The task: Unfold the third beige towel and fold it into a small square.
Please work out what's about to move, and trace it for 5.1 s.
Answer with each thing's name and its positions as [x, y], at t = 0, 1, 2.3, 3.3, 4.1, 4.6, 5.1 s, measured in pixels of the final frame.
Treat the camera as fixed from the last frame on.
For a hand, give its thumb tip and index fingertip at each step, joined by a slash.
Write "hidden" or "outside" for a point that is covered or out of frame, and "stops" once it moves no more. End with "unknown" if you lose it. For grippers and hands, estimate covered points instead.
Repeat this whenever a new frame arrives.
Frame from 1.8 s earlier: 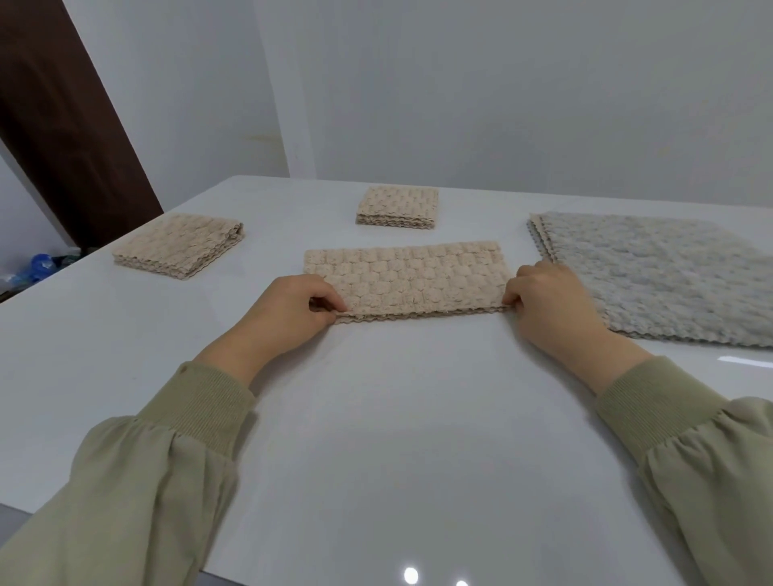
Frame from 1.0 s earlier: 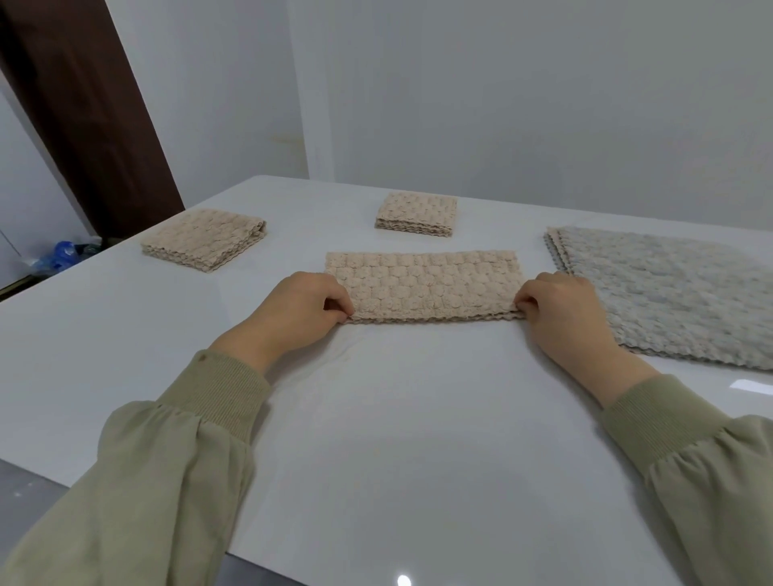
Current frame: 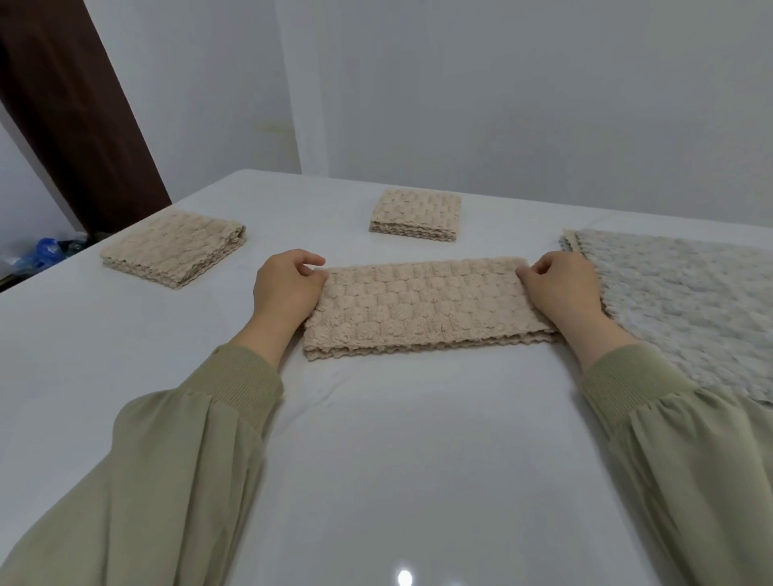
beige textured towel: [426, 304] [430, 302] [424, 304] [409, 298] [439, 336] [441, 338] [441, 344]
left hand: [321, 269]/[325, 260] [396, 306]/[385, 270] [347, 294]/[345, 262] [360, 345]/[369, 345] [387, 334]/[385, 326] [413, 305]/[416, 293] [376, 251]/[374, 257]
right hand: [520, 262]/[531, 281] [448, 262]/[450, 236] [504, 273]/[514, 255] [474, 321]/[465, 315] [486, 324]/[485, 295] [475, 303]/[476, 285] [493, 259]/[495, 252]

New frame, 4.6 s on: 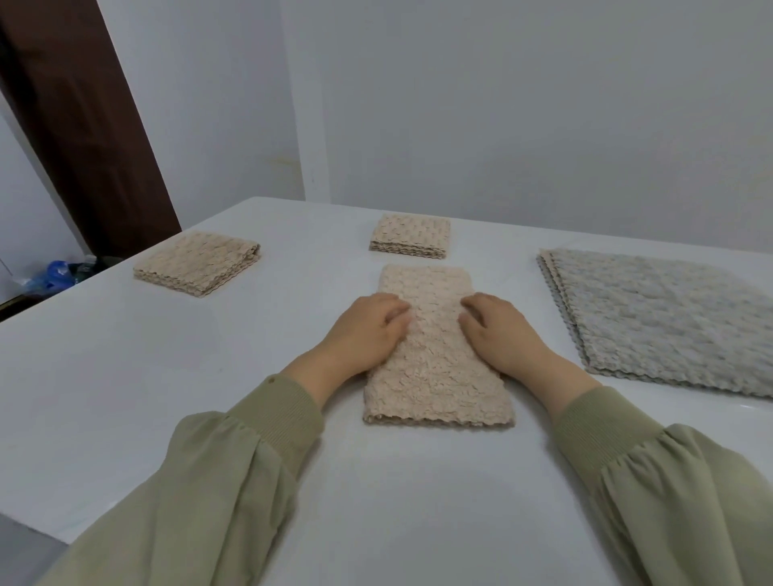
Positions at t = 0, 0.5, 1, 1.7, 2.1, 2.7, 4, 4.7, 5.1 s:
beige textured towel: [432, 338] [433, 348] [433, 356] [432, 349] [432, 350] [432, 356] [428, 360] [453, 324] [455, 324]
left hand: [407, 308]/[410, 300] [375, 265]/[374, 272] [395, 269]/[382, 274] [388, 265]/[386, 242] [375, 279]/[392, 270] [373, 324]/[384, 323] [378, 340]/[372, 341] [410, 304]/[413, 296] [402, 294]/[405, 298]
right hand: [460, 308]/[462, 294] [477, 273]/[480, 268] [452, 270]/[473, 277] [454, 265]/[457, 254] [467, 281]/[456, 271] [487, 333]/[463, 328] [464, 353]/[463, 350] [492, 305]/[483, 308] [504, 293]/[502, 296]

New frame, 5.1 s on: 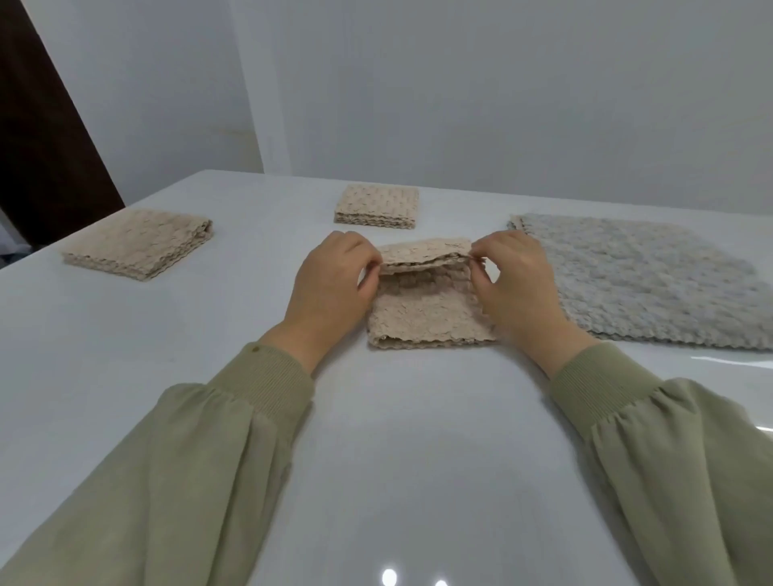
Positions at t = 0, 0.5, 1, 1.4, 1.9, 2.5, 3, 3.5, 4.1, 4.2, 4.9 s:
beige textured towel: [426, 294] [427, 297] [408, 280] [407, 280] [409, 282] [403, 281] [393, 283] [397, 284] [412, 285] [408, 286] [384, 302]
left hand: [370, 265]/[373, 269] [388, 324]/[392, 312] [363, 297]/[365, 293] [361, 309]/[365, 308] [357, 313]/[361, 316] [377, 312]/[370, 316] [361, 252]/[377, 252] [381, 284]/[376, 252] [409, 278]/[405, 251] [404, 279]/[397, 251] [324, 269]/[331, 265]
right hand: [476, 258]/[473, 261] [478, 321]/[469, 315] [463, 289]/[457, 287] [458, 299]/[458, 300] [466, 301]/[467, 307] [448, 270]/[448, 288] [404, 276]/[399, 252] [401, 250]/[396, 225] [425, 267]/[420, 247] [425, 269]/[420, 248] [433, 275]/[426, 264]

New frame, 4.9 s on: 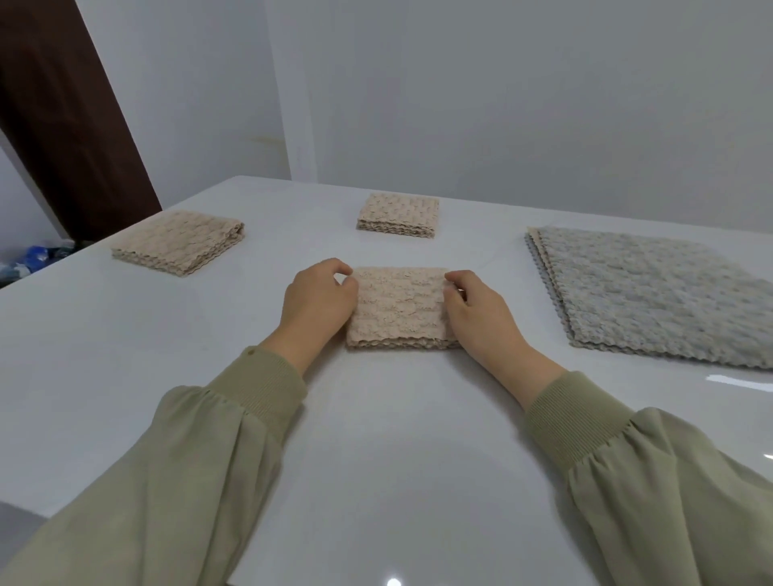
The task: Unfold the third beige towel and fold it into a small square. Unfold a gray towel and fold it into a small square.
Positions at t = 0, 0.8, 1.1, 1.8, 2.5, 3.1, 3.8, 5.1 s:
beige textured towel: [402, 306] [347, 358] [346, 358] [332, 350] stops
gray textured towel: [652, 291] [652, 291] [652, 291] [652, 291] [705, 291] [766, 301] outside [523, 297]
left hand: [347, 273]/[353, 269] [337, 327]/[336, 295] [337, 331]/[336, 297] [456, 308]/[454, 286] [576, 316]/[551, 284] [615, 333]/[589, 324] [543, 300]/[541, 282] [607, 322]/[570, 287]
right hand: [449, 282]/[443, 272] [360, 342]/[370, 307] [358, 345]/[368, 307] [509, 308]/[518, 280] [611, 305]/[602, 278] [701, 322]/[700, 334] [731, 281]/[722, 290] [624, 294]/[627, 270]

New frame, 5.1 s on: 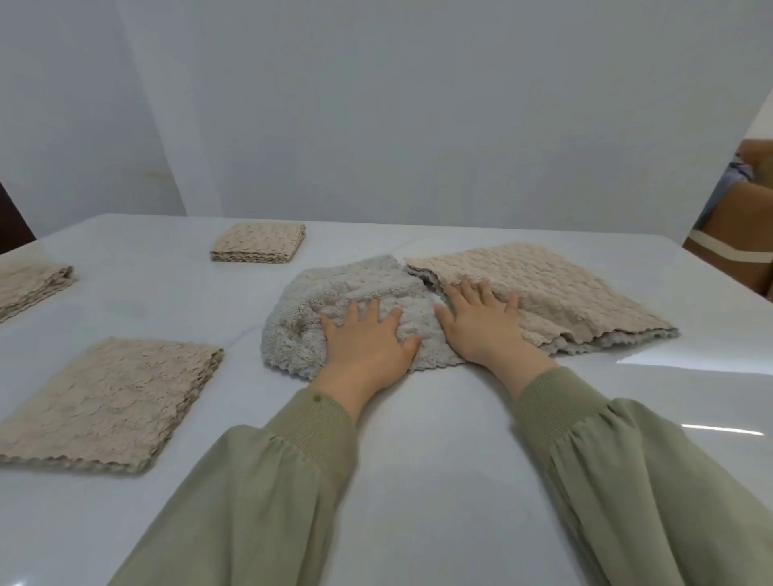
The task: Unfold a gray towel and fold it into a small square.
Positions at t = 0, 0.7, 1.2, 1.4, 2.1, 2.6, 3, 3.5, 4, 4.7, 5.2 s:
gray textured towel: [359, 314] [377, 300] [382, 303] [397, 333] [406, 359] [416, 358] [412, 361] [416, 363] [409, 378] [409, 371] [401, 300]
left hand: [419, 331]/[397, 300] [411, 332]/[401, 315] [358, 342]/[357, 348] [346, 306]/[366, 335] [322, 308]/[332, 332] [336, 296]/[330, 302] [387, 317]/[380, 284] [332, 293]/[330, 279] [328, 281]/[321, 281] [315, 278]/[322, 277] [309, 242]/[313, 224]
right hand: [439, 302]/[449, 278] [433, 296]/[431, 282] [444, 327]/[456, 345] [454, 300]/[483, 337] [397, 355]/[414, 323] [408, 341]/[421, 309] [418, 332]/[433, 300] [452, 300]/[465, 293] [462, 288]/[465, 277] [492, 289]/[489, 287] [484, 245]/[472, 227]

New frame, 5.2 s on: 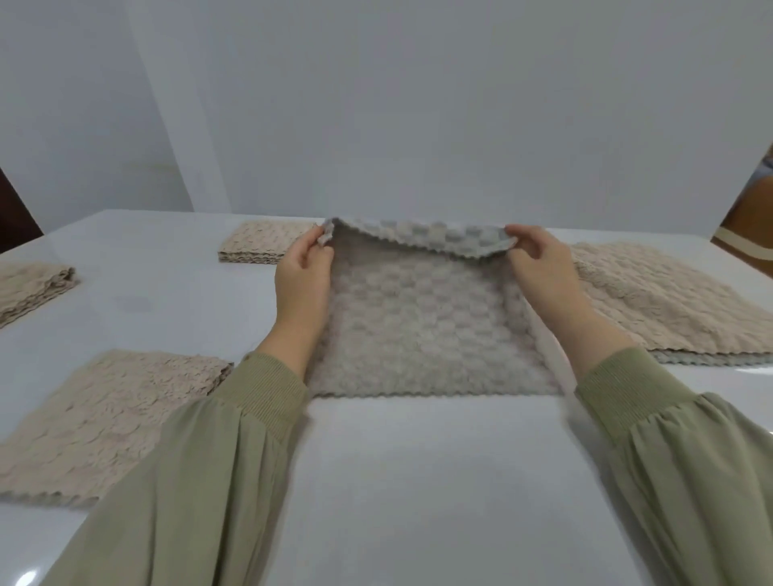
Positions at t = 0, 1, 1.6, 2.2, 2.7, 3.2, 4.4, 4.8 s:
gray textured towel: [425, 309] [420, 324] [420, 331] [421, 332] [422, 332] [433, 353] [424, 351] [431, 352]
left hand: [327, 247]/[331, 227] [367, 333]/[373, 321] [358, 357]/[365, 357] [360, 369]/[366, 374] [359, 367]/[371, 361] [372, 314]/[385, 317] [389, 340]/[382, 307] [344, 330]/[338, 299]
right hand: [518, 251]/[503, 230] [479, 338]/[474, 329] [489, 356]/[482, 354] [507, 359]/[492, 362] [497, 366]/[487, 358] [500, 304]/[503, 331] [468, 328]/[468, 302] [521, 323]/[539, 319]

